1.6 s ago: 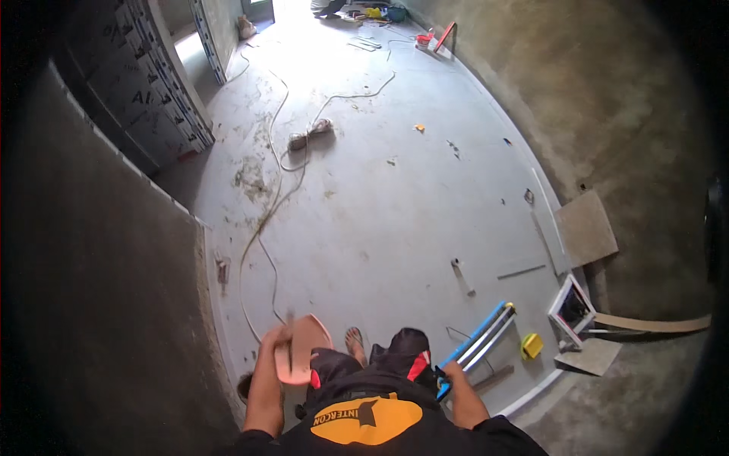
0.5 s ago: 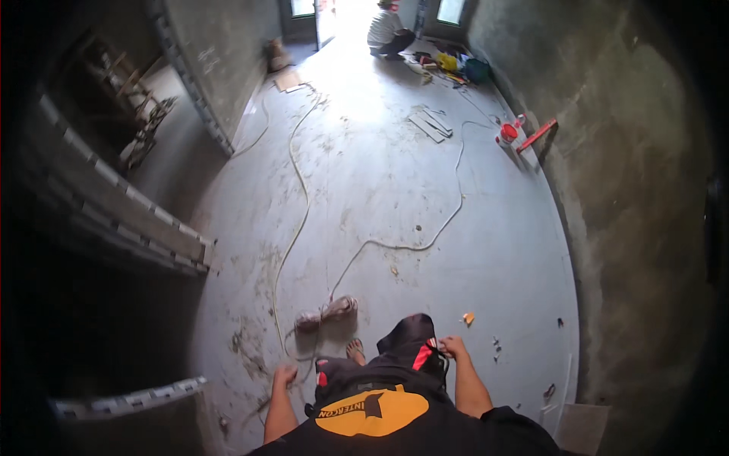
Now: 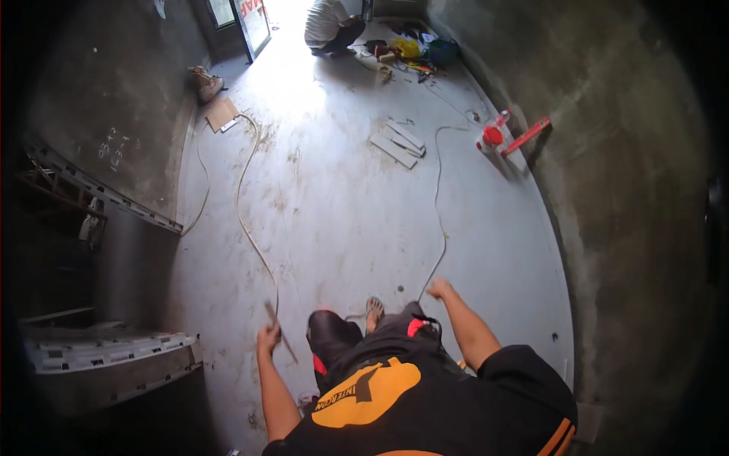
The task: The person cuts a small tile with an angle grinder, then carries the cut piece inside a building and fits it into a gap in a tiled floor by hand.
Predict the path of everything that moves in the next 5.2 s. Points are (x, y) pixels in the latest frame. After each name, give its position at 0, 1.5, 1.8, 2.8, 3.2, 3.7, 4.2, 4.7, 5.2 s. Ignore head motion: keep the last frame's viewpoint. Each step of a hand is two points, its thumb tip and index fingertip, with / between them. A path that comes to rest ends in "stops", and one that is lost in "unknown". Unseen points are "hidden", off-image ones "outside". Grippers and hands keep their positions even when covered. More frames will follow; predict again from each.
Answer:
narrow beige tile strip: (280, 332) hidden (233, 45) outside outside outside outside outside outside
left hand: (278, 324)/(277, 330) (226, 92)/(224, 95) (234, 44)/(231, 46) outside outside outside outside outside outside
right hand: (425, 291)/(434, 294) outside outside outside (304, 4)/(305, 6) outside outside outside outside

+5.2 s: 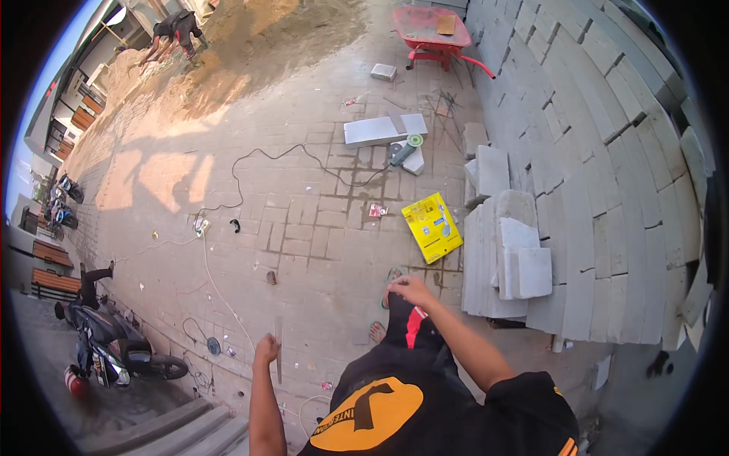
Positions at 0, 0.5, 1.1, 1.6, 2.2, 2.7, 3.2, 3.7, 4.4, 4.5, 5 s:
narrow beige tile strip: (279, 350) (353, 124) (370, 129) (378, 138) stops
wide beige tile piece: (398, 123) (398, 123) (398, 123) (404, 119) (380, 134) stops
left hand: (278, 341)/(273, 343) (349, 132)/(346, 134) (371, 103)/(372, 100) (404, 126)/(411, 118) (393, 127)/(393, 124) stops
right hand: (390, 289)/(392, 286) (347, 132)/(347, 137) (361, 133)/(361, 133) (375, 139)/(376, 140) (380, 141)/(381, 143) stops

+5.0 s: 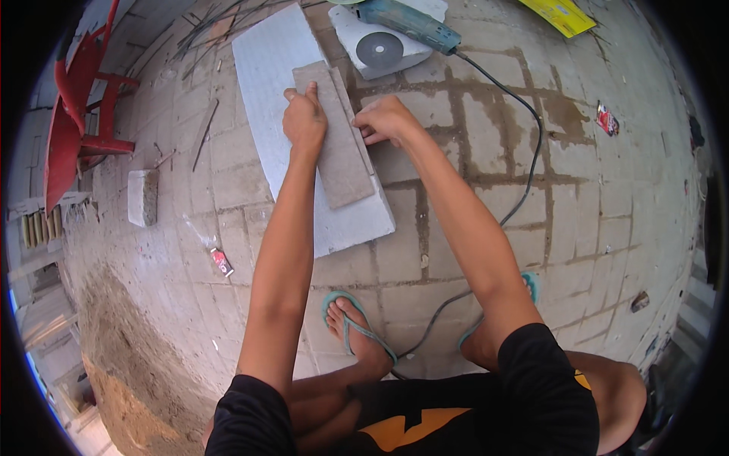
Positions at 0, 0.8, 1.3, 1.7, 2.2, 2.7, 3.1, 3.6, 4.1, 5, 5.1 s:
left hand: (314, 83)/(296, 99) (313, 88)/(299, 99) (341, 131)/(324, 107) (348, 130)/(327, 103) (347, 129)/(328, 102) (375, 176)/(342, 136) (381, 200)/(357, 158) (379, 197)/(358, 158) unknown

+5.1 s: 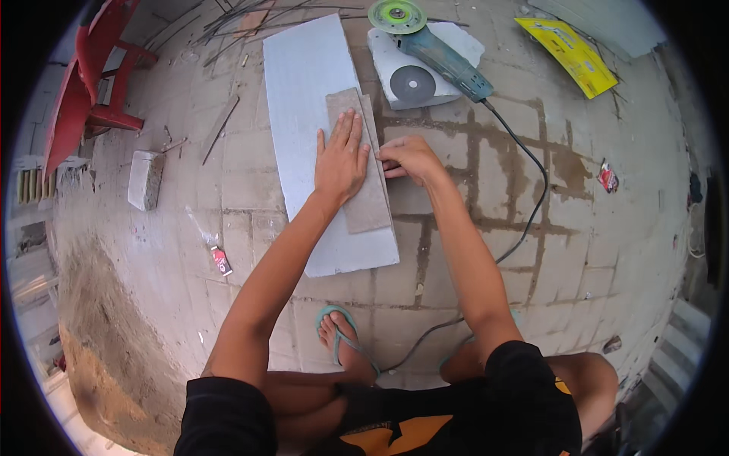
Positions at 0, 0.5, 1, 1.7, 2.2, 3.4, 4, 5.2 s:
teal angle grinder: (437, 55) (426, 45) (424, 44) (538, 109) (563, 190) (487, 196) (425, 189) (418, 196)
left hand: (365, 143)/(358, 114) (363, 143)/(359, 111) (358, 138)/(349, 109) (534, 82)/(551, 105) (539, 225)/(530, 169) (358, 180)/(347, 127) (364, 182)/(352, 123) unknown
right hand: (379, 153)/(378, 155) (437, 66)/(462, 45) (432, 68)/(453, 52) (538, 140)/(532, 132) (550, 193)/(540, 184) (474, 199)/(479, 191) (419, 202)/(432, 184) (410, 207)/(425, 185)

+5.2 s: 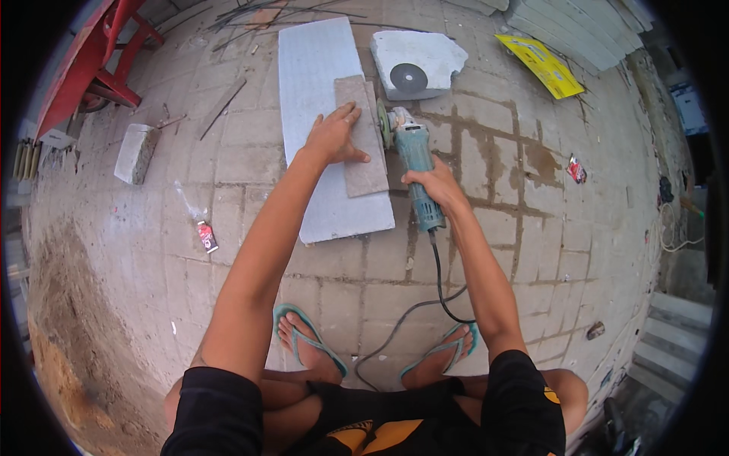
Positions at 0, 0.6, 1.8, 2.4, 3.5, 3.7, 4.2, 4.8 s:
teal angle grinder: (416, 166) (413, 159) (410, 142) (411, 143) (419, 171) (419, 175) (422, 189) (421, 185)
right hand: (407, 178)/(418, 165) (405, 170)/(414, 160) (401, 150)/(410, 143) (402, 152)/(412, 145) (409, 184)/(417, 171) (410, 189)/(416, 174) (412, 203)/(419, 189) (411, 199)/(419, 186)

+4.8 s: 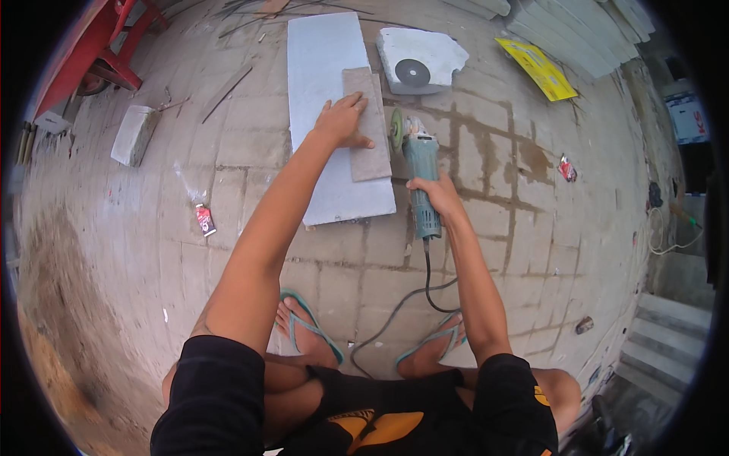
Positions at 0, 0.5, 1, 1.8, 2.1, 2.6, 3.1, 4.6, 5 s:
teal angle grinder: (421, 173) (415, 159) (412, 154) (414, 164) (413, 168) (415, 175) (414, 179) (427, 193) (426, 193)
right hand: (412, 185)/(419, 174) (406, 167)/(413, 157) (402, 161)/(411, 154) (405, 173)/(412, 160) (405, 179)/(413, 167) (406, 186)/(418, 173) (407, 189)/(418, 176) (420, 206)/(428, 188) (418, 207)/(424, 187)

